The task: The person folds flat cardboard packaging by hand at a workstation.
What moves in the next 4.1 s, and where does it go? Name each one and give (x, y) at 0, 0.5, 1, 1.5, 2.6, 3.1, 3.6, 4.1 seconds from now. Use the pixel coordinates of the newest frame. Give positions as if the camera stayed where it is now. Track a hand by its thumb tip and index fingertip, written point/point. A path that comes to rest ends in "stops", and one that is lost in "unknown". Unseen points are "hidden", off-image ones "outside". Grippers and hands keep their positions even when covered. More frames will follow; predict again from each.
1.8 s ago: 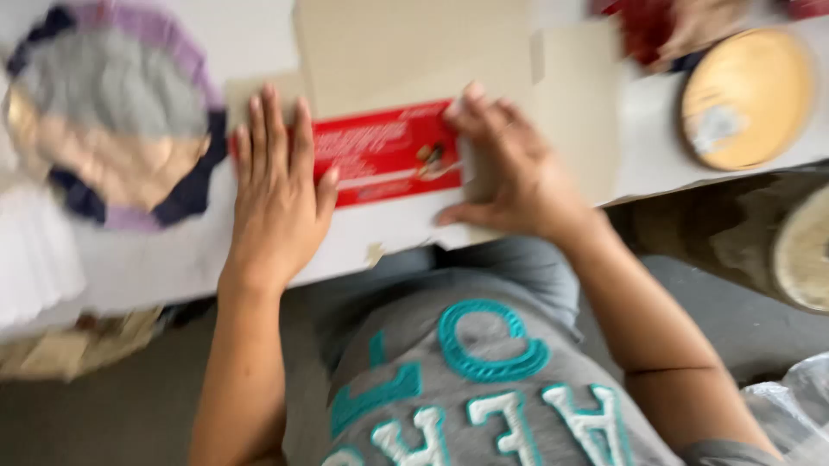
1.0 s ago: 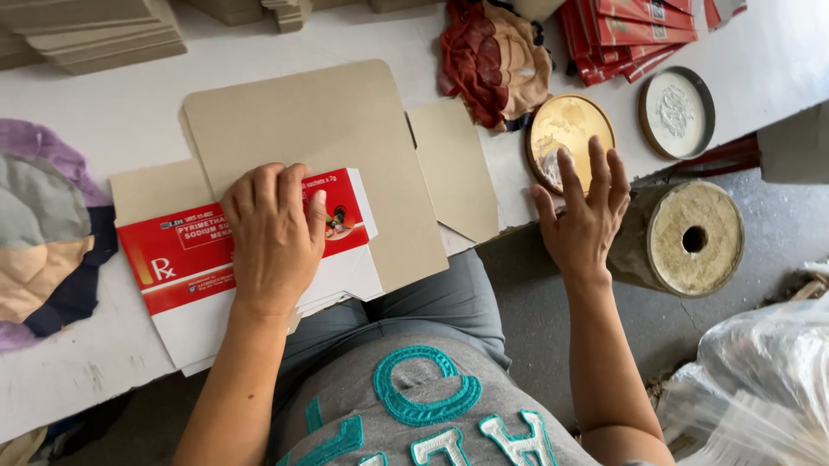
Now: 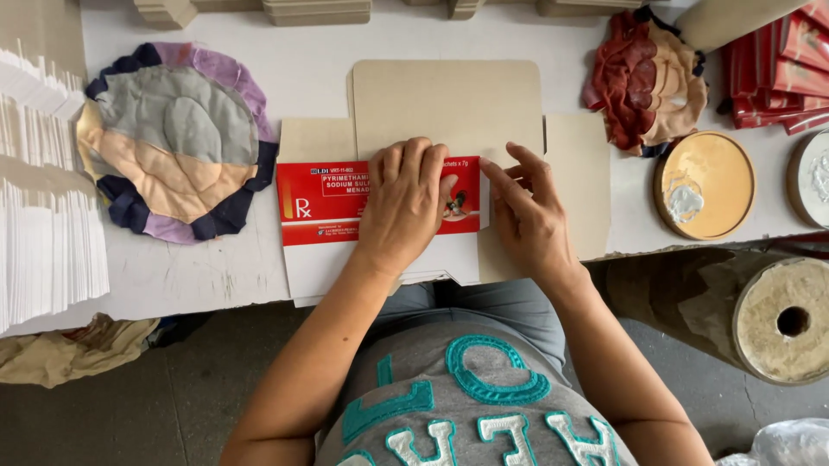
right hand: (504, 192)/(485, 161) (506, 230)/(485, 201) (493, 207)/(482, 173) (481, 216)/(482, 177) (487, 262)/(485, 235) (481, 243)/(481, 209) (559, 245)/(618, 199) (569, 242)/(647, 195)

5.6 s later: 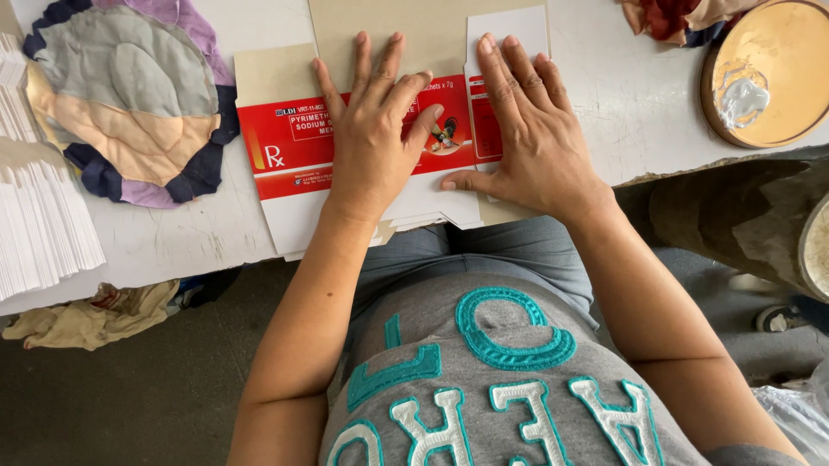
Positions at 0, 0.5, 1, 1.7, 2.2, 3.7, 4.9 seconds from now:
left hand: (441, 108)/(427, 82) (388, 117)/(356, 58) (370, 135)/(307, 67) (497, 184)/(470, 76) (494, 187)/(462, 70) (446, 116)/(452, 83) (355, 123)/(342, 121)
right hand: (439, 198)/(490, 45) (447, 188)/(499, 44) (479, 131)/(499, 41) (474, 112)/outside (474, 143)/(489, 59) (488, 119)/(492, 47) (479, 123)/(484, 45)

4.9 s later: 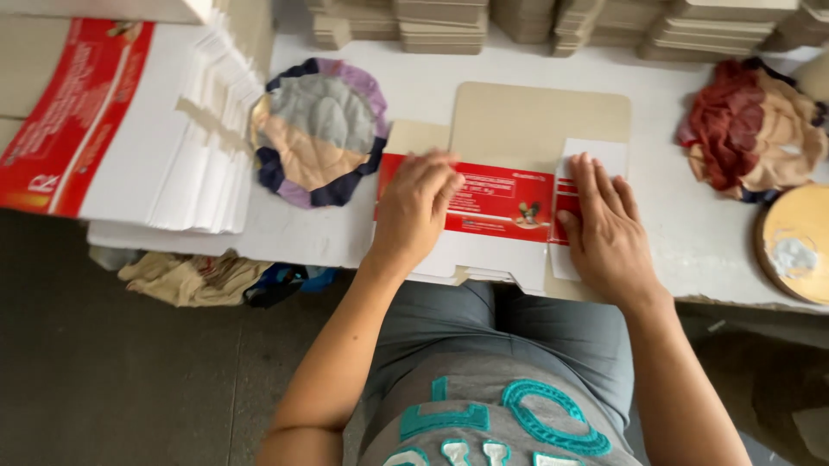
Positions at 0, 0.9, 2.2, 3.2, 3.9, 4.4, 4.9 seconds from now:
left hand: (470, 186)/(458, 183) (471, 202)/(445, 144) (404, 183)/(400, 150) (471, 180)/(481, 149) (532, 258)/(514, 152) (535, 259)/(520, 157) (476, 183)/(446, 130)
right hand: (563, 211)/(580, 156) (566, 215)/(586, 159) (561, 204)/(636, 149) (562, 206)/(621, 151) (528, 239)/(584, 157) (534, 238)/(596, 158) (542, 245)/(598, 163)

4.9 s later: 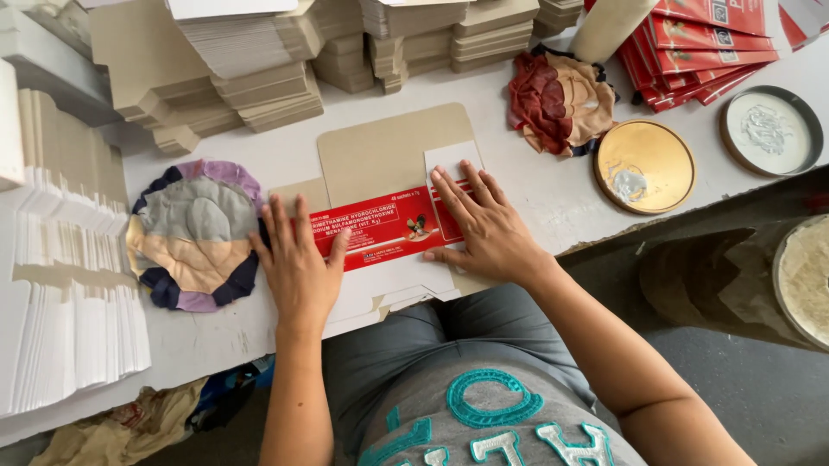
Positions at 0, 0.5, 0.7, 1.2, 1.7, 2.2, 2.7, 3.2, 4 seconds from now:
red and white flat medicine carton: (382, 216) (384, 219) (386, 215) (381, 227) (443, 139) (372, 198) (361, 199) stops
left hand: (346, 229)/(299, 194) (355, 236)/(305, 198) (345, 241)/(301, 201) (296, 265)/(266, 226) (231, 247)/(249, 233) (402, 265)/(387, 256) (392, 255)/(387, 247) (399, 240)/(390, 234) (404, 246)/(396, 231)
right hand: (424, 260)/(438, 173) (429, 249)/(438, 176) (450, 218)/(469, 161) (473, 233)/(508, 163) (526, 177)/(599, 108) (453, 187)/(494, 121) (469, 261)/(461, 247) (453, 258)/(448, 225) (427, 289)/(446, 222)

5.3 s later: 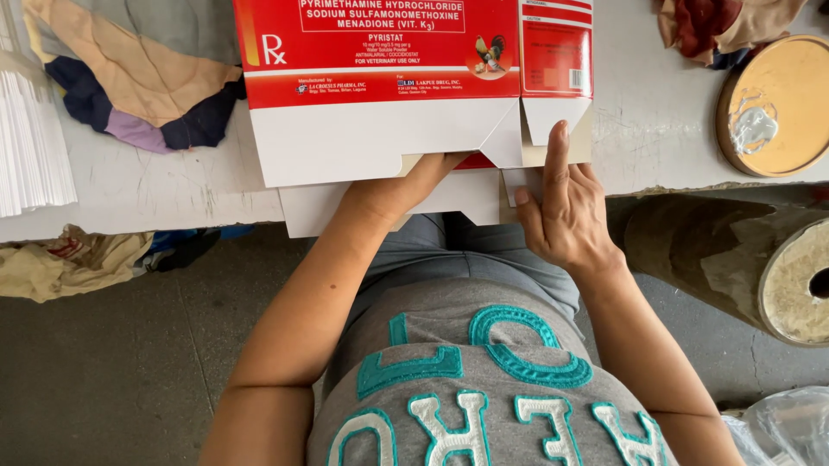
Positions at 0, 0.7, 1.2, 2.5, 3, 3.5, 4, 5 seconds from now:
red and white flat medicine carton: (421, 28) (403, 118) (429, 121) (474, 75) (468, 73) (459, 82) (458, 91) (438, 223)
left hand: (476, 142)/(469, 110) (465, 234)/(446, 182) (507, 285)/(518, 303) (423, 94)/(382, 47) (426, 106)/(384, 50) (429, 126)/(397, 32) (429, 137)/(402, 44) (19, 91)/outside
right hand: (523, 189)/(566, 123) (553, 217)/(616, 200) (582, 208)/(655, 130) (499, 187)/(581, 40) (501, 189)/(577, 38) (541, 129)/(575, 41) (537, 121)/(563, 40) (576, 181)/(579, 154)

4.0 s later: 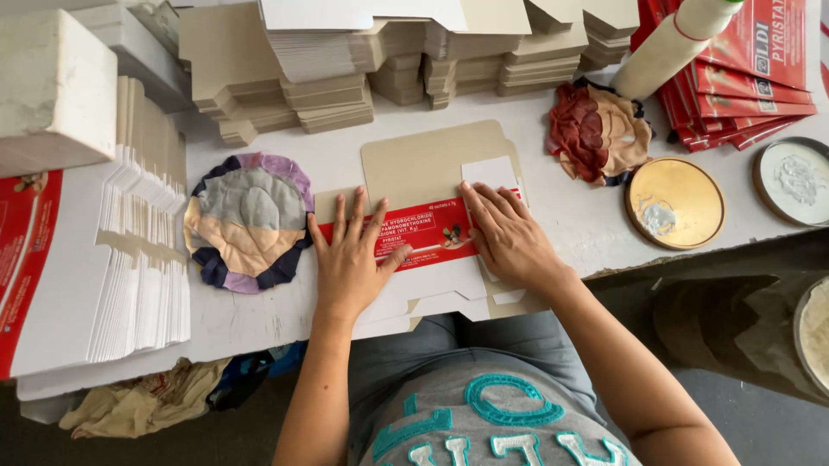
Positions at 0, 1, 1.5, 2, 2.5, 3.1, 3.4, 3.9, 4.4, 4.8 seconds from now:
red and white flat medicine carton: (421, 223) (406, 292) hidden hidden hidden hidden hidden hidden hidden hidden
red and white flat medicine carton: hidden (428, 167) (438, 224) stops
left hand: (411, 254)/(384, 204) (193, 258)/(181, 216) (387, 250)/(345, 210) (396, 260)/(353, 209) (448, 213)/(440, 199) (453, 209)/(442, 196) (459, 210)/(446, 197) (458, 215)/(450, 198) stops
right hand: (474, 230)/(470, 184) (490, 255)/(468, 235) (469, 268)/(486, 194) (463, 287)/(485, 189) (535, 245)/(563, 198) (641, 236)/(664, 208) (633, 236)/(654, 219) (485, 232)/(480, 201) (473, 245)/(468, 212) (480, 291)/(476, 256)

